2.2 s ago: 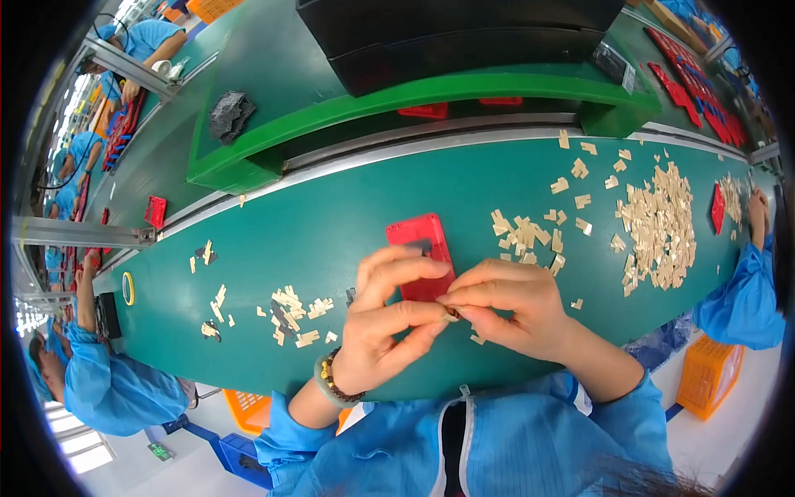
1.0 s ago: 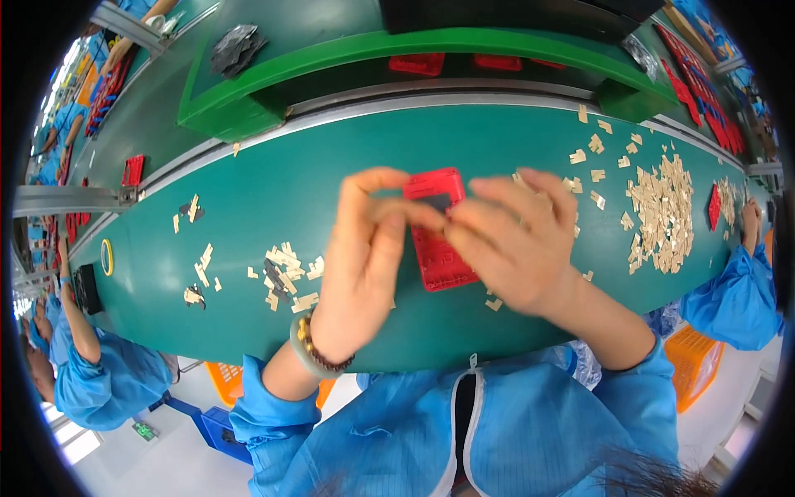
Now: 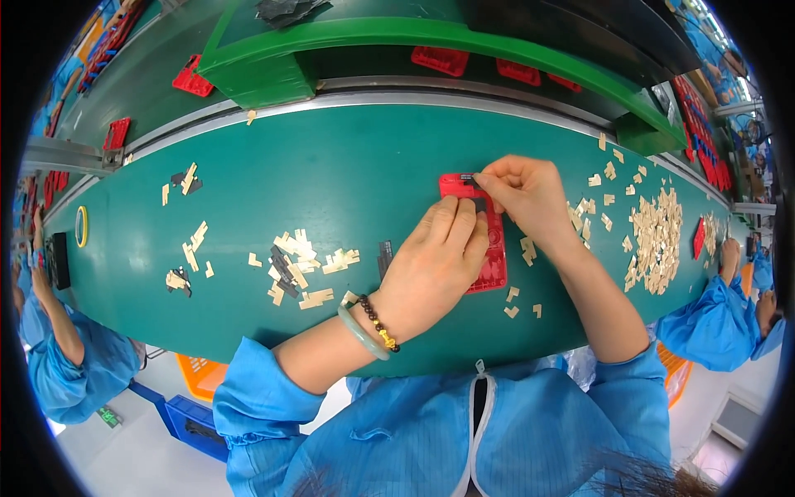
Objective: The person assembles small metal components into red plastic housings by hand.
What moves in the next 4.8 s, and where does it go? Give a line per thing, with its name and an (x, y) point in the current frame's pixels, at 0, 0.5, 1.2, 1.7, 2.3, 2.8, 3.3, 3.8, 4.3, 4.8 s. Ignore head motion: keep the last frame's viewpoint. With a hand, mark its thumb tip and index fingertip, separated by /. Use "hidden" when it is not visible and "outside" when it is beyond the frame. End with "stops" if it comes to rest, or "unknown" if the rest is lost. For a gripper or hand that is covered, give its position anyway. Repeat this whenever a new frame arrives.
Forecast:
red plastic housing: (477, 232) (479, 235) (485, 252) (491, 222) hidden hidden hidden hidden hidden hidden
red plastic housing: hidden hidden hidden hidden hidden (484, 255) (484, 279) stops
small black adhesive strip: hidden hidden hidden hidden hidden hidden hidden (515, 220) (498, 220) hidden
left hand: (467, 256)/(475, 218) (473, 255)/(477, 213) (486, 212)/(488, 187) (462, 221)/(457, 180) (349, 278)/(348, 250) (360, 236)/(364, 231) (467, 240)/(490, 240) (508, 231)/(509, 201) (496, 235)/(503, 232) (508, 304)/(517, 293)
right hand: (478, 177)/(480, 181) (474, 179)/(475, 185) (500, 224)/(507, 206) (506, 269)/(503, 257) (444, 51)/(445, 36) (494, 319)/(491, 308) (489, 238)/(458, 227) (525, 237)/(527, 218) (524, 217)/(542, 199) (557, 221)/(565, 205)

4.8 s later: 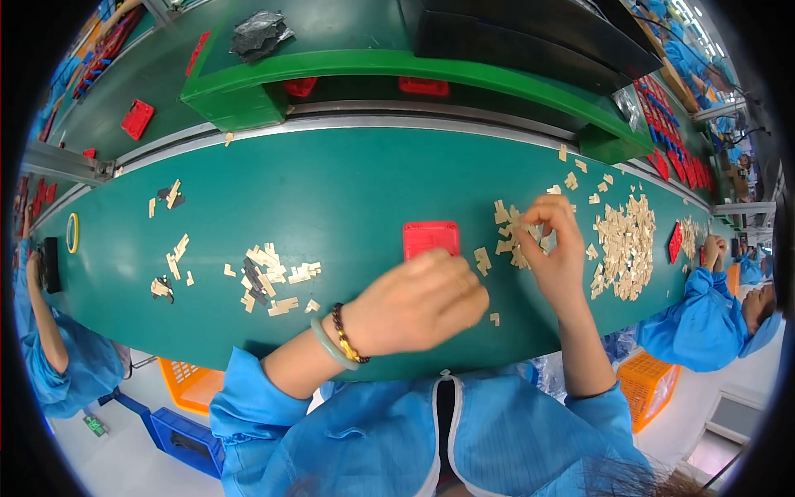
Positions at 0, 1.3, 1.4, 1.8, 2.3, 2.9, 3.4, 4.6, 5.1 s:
red plastic housing: (431, 246) (441, 276) (443, 277) (446, 276) (446, 276) (445, 280) (456, 302) hidden hidden
red plastic housing: hidden hidden hidden hidden hidden hidden hidden (467, 200) (426, 238)
left hand: (462, 311)/(470, 300) (430, 277)/(438, 250) (442, 292)/(437, 256) (442, 289)/(434, 263) (440, 285)/(437, 256) (438, 287)/(439, 255) (454, 251)/(451, 234) (302, 270)/(302, 262) (371, 241)/(379, 227)
right hand: (515, 231)/(522, 216) (446, 220)/(451, 222) (448, 219)/(453, 227) (442, 223)/(448, 229) (444, 224)/(448, 232) (453, 239)/(459, 224) (467, 300)/(470, 274) (470, 266)/(458, 241) (411, 253)/(412, 242)

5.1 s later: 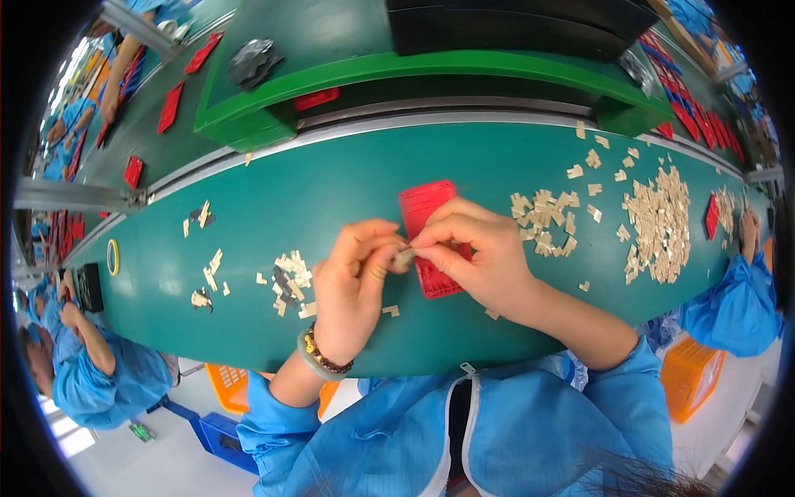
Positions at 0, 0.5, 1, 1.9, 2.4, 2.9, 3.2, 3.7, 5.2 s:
small black adhesive strip: (405, 255) (438, 260) (470, 291) (426, 171) (432, 194) (432, 193) (427, 192) (439, 189) hidden
left hand: (385, 243)/(390, 228) (431, 279)/(436, 273) (455, 306)/(462, 292) (403, 230)/(412, 204) (442, 257)/(439, 227) (441, 257)/(439, 229) (440, 254)/(436, 230) (438, 247)/(433, 215) (306, 302)/(303, 286)
right hand: (422, 251)/(422, 240) (456, 272)/(454, 257) (487, 287)/(503, 276) (442, 178)/(452, 176) (440, 185)/(445, 193) (440, 187)/(445, 193) (442, 187)/(444, 191) (465, 219)/(450, 194) (558, 113)/(558, 100)

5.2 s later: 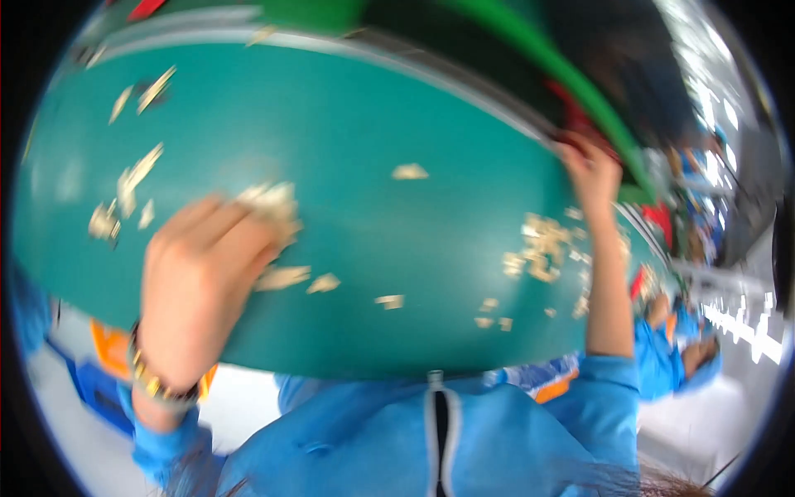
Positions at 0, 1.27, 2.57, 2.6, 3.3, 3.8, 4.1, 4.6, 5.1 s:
red plastic housing: (575, 118) (510, 259) (510, 259) (510, 259) (510, 259) (510, 259) (510, 259) (481, 255) (486, 257)
small black adhesive strip: hidden (486, 214) (500, 255) (502, 263) hidden hidden hidden (477, 201) (471, 198)
left hand: (254, 270)/(260, 245) (471, 226)/(481, 216) (489, 264)/(499, 258) (490, 268)/(501, 264) (471, 256)/(497, 236) (448, 228)/(493, 183) (467, 228)/(506, 192) (468, 280)/(474, 228) (470, 279)/(480, 230)
right hand: (563, 152)/(566, 140) (490, 226)/(507, 217) (498, 247)/(497, 236) (498, 246)/(495, 236) (489, 262)/(509, 250) (474, 246)/(485, 223) (551, 202)/(556, 203) (485, 201)/(484, 204) (481, 202)/(480, 204)

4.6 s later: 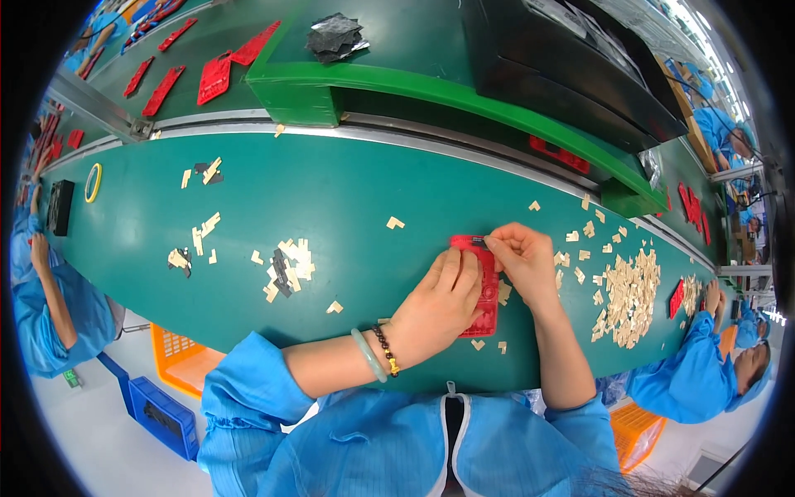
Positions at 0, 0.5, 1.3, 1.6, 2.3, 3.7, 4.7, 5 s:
red plastic housing: (477, 286) (480, 287) (482, 312) (485, 312) hidden hidden hidden hidden
left hand: (476, 310)/(474, 264) (476, 308)/(479, 265) (496, 266)/(488, 259) (493, 273)/(484, 261) (441, 320)/(423, 313) (454, 413)/(466, 394) (216, 259)/(200, 234) (214, 171)/(208, 159)
right hand: (487, 239)/(487, 243) (484, 241)/(484, 243) (494, 321)/(496, 304) (499, 327)/(497, 319) (444, 252)/(436, 201) (560, 299)/(563, 289) (579, 178)/(584, 151) (543, 187)/(539, 174)

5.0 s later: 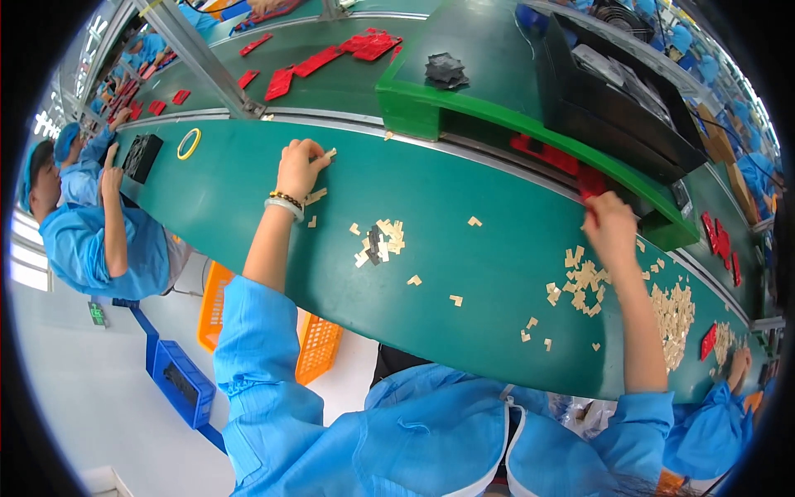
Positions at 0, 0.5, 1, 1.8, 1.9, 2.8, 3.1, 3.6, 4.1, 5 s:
red plastic housing: (591, 185) (522, 280) (522, 280) (522, 280) (522, 280) (522, 280) (524, 283) (525, 285) (525, 282) (530, 293)
small black adhesive strip: (327, 155) (520, 235) (541, 255) (543, 280) (544, 285) (543, 248) (523, 242) (517, 245) (522, 241) hidden
left hand: (319, 159)/(316, 148) (499, 232)/(503, 223) (528, 265)/(533, 264) (530, 303)/(540, 286) (522, 297)/(536, 283) (518, 243)/(526, 221) (510, 293)/(514, 274) (506, 293)/(513, 274) (511, 289)/(516, 272) (528, 271)/(526, 250)
right hand: (593, 214)/(590, 203) (523, 266)/(526, 242) (538, 268)/(543, 255) (566, 270)/(568, 263) (542, 290)/(552, 280) (540, 267)/(545, 257) (527, 236)/(526, 243) (522, 243)/(524, 246) (532, 249)/(537, 233) (528, 328)/(527, 311)

